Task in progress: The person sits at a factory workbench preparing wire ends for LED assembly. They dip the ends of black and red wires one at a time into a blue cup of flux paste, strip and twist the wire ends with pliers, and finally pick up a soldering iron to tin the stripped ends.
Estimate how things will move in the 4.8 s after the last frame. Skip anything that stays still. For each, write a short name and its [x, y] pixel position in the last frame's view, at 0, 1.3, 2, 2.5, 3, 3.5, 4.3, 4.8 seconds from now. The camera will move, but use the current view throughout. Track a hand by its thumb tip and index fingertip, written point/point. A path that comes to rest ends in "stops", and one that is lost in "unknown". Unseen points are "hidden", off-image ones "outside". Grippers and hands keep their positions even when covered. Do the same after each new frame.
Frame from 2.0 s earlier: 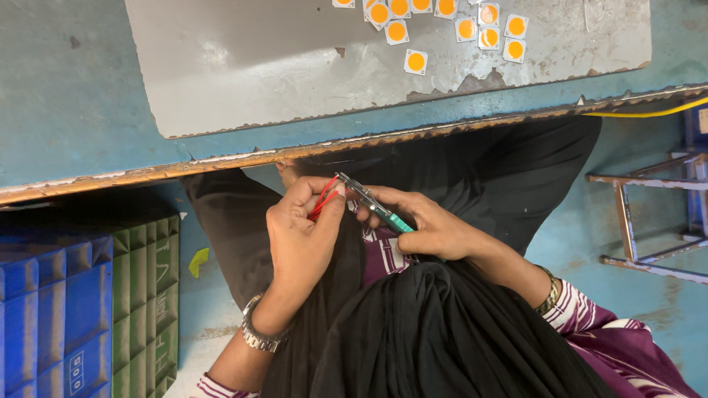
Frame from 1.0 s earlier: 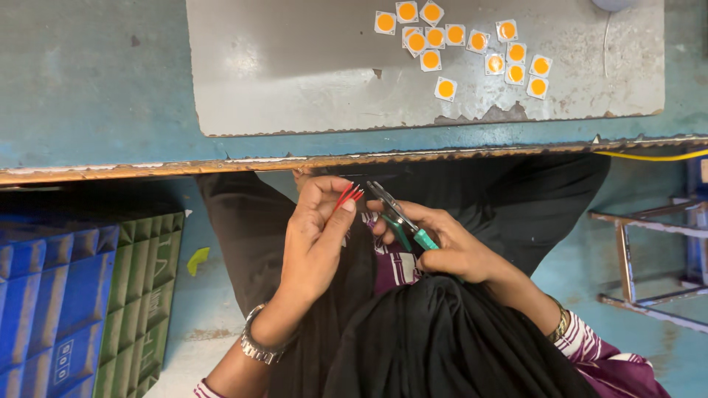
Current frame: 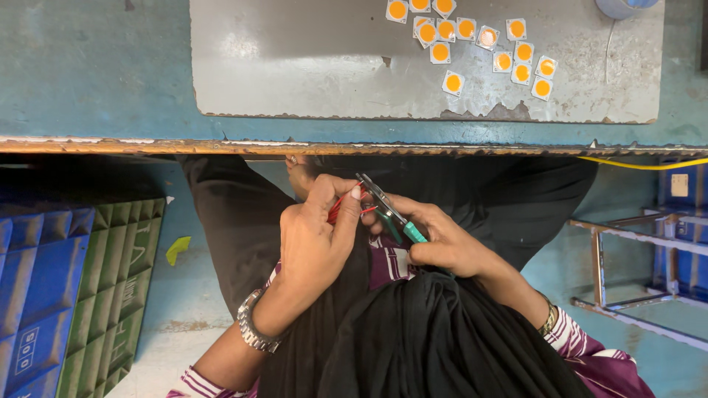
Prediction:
bundle of red wires: [338, 209] [338, 211] [335, 203] [338, 200] [338, 201] [380, 207] [395, 195] [355, 209]
green-handled pliers: [398, 218] [397, 218] [456, 223] [491, 121] outside outside outside hidden
left hand: [356, 191]/[354, 187] [355, 194]/[353, 192] [343, 193]/[338, 189] [329, 204]/[336, 208] [336, 204]/[340, 204] [379, 209]/[384, 204] [388, 206]/[389, 198] [388, 211]/[385, 201]
right hand: [418, 255]/[365, 201] [414, 256]/[368, 207] [485, 274]/[423, 200] [537, 76]/outside [601, 27]/outside [391, 216]/[377, 182] [394, 195]/[381, 183] [396, 198]/[389, 177]

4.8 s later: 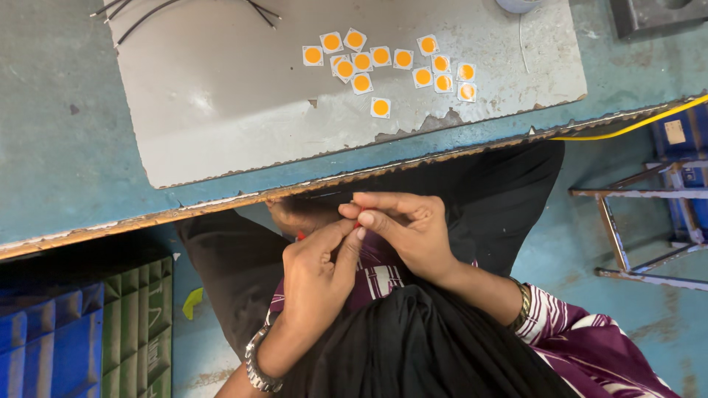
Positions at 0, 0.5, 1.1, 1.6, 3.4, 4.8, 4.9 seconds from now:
bundle of red wires: [330, 235] [359, 248] [359, 252] [358, 254] [305, 243] [365, 246] [365, 245]
blue cup of flux paste: [518, 3] [518, 3] [518, 3] [518, 3] [518, 3] [397, 223] [397, 222]
left hand: [360, 232]/[356, 222] [398, 263]/[397, 250] [405, 262]/[400, 245] [407, 260]/[399, 254] [308, 251]/[313, 244] [369, 243]/[359, 259] [370, 242]/[364, 255]
right hand: [367, 217]/[357, 198] [411, 247]/[408, 225] [417, 244]/[409, 212] [420, 245]/[405, 243] [518, 57]/outside [386, 231]/[473, 225] [386, 231]/[473, 225]

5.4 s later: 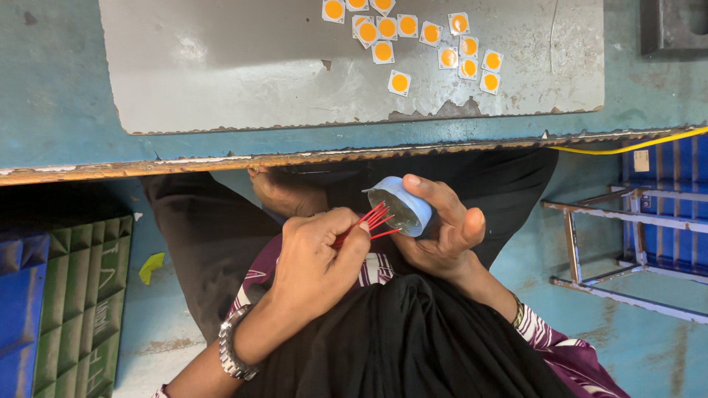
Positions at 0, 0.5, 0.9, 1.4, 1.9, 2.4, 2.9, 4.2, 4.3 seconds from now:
left hand: [362, 225]/[354, 239] [361, 227]/[347, 247] [364, 228]/[349, 247] [365, 224]/[346, 244] [366, 227]/[369, 231] [371, 226]/[359, 244] [373, 228]/[356, 247] [359, 232]/[348, 239] [358, 234]/[346, 241]
right hand: [378, 213]/[481, 216] [377, 216]/[479, 225] [376, 219]/[480, 233] [392, 210]/[494, 206] [395, 209]/[495, 202] [384, 218]/[488, 216] [378, 222]/[486, 227] [387, 211]/[493, 221] [386, 217]/[492, 231]

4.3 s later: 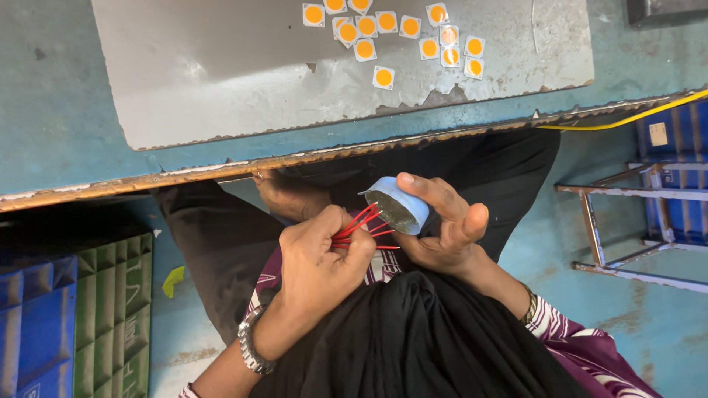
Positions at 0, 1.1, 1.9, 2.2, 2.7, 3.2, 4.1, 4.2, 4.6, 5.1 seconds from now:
bundle of red wires: [354, 228] [354, 226] [342, 229] [341, 225] [340, 223] [337, 218] [340, 222] [342, 225] [343, 231] [341, 233]
left hand: [361, 227]/[349, 235] [360, 226]/[353, 233] [345, 228]/[336, 239] [346, 224]/[338, 236] [346, 222]/[336, 236] [345, 217]/[341, 223] [348, 222]/[340, 228] [349, 225]/[340, 230] [350, 232]/[337, 236] [349, 233]/[333, 239]
right hand: [388, 209]/[487, 210] [394, 206]/[498, 190] [385, 214]/[483, 198] [384, 213]/[487, 198] [387, 210]/[485, 193] [393, 211]/[490, 169] [383, 215]/[476, 187] [381, 218]/[473, 187] [377, 217]/[469, 190] [376, 219]/[467, 193]

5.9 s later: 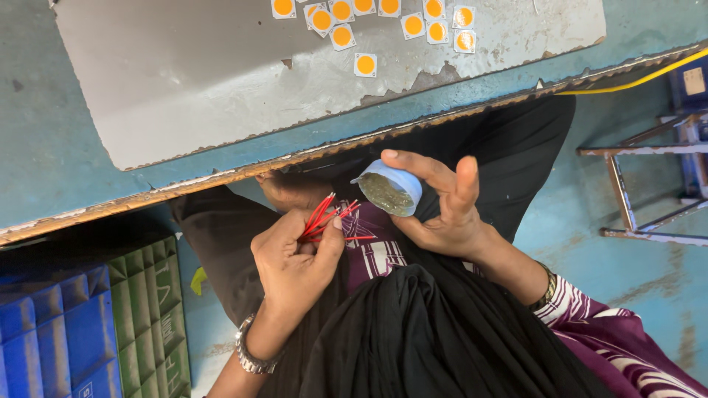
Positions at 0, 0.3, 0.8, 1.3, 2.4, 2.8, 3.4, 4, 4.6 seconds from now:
bundle of red wires: [319, 224] [334, 229] [327, 213] [321, 219] [321, 226] [306, 214] [319, 217] [324, 216] [280, 204]
blue cup of flux paste: [389, 188] [394, 184] [393, 193] [401, 180] [403, 177] [398, 178] [382, 202] [383, 199] [407, 181]
left hand: [336, 218]/[330, 218] [343, 226]/[340, 217] [338, 217]/[340, 222] [339, 220]/[335, 217] [337, 226]/[330, 218] [334, 214]/[318, 200] [338, 212]/[328, 201] [340, 210]/[330, 201] [309, 207]/[305, 199]
right hand: [388, 205]/[476, 159] [394, 209]/[479, 124] [395, 216]/[479, 124] [400, 211]/[486, 112] [399, 212]/[488, 106] [395, 211]/[480, 109] [382, 224]/[461, 156] [384, 222]/[462, 154] [406, 207]/[509, 113]

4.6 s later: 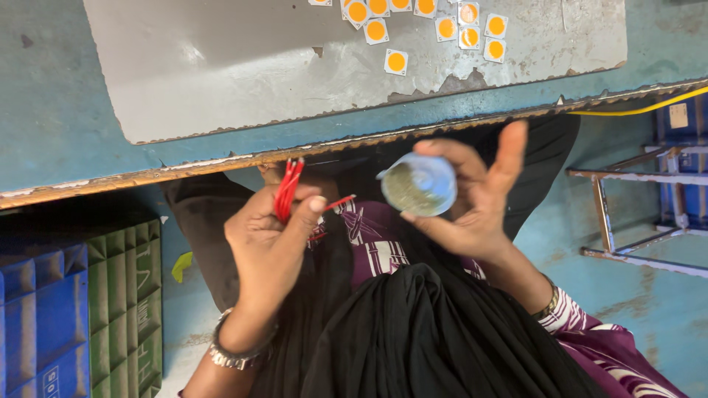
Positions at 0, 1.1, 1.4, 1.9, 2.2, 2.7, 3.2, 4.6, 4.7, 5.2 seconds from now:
bundle of red wires: [287, 196] [190, 21] [190, 10] [206, 33] [266, 96] [274, 110] [271, 110] [278, 96] [277, 96] [268, 103]
blue cup of flux paste: [419, 185] [541, 4] outside stops
white and yellow LED chip: [320, 1] [320, 1] [320, 1] [362, 61] [385, 94] [375, 99] [371, 100] [375, 95] stops
left hand: [316, 202]/[312, 193] [231, 19]/[219, 20] [239, 5]/[234, 2] [264, 32]/[260, 19] [323, 105]/[319, 92] [339, 130]/[333, 112] [338, 130]/[340, 107] [343, 113]/[345, 86] [342, 114]/[347, 87] [330, 132]/[342, 96]

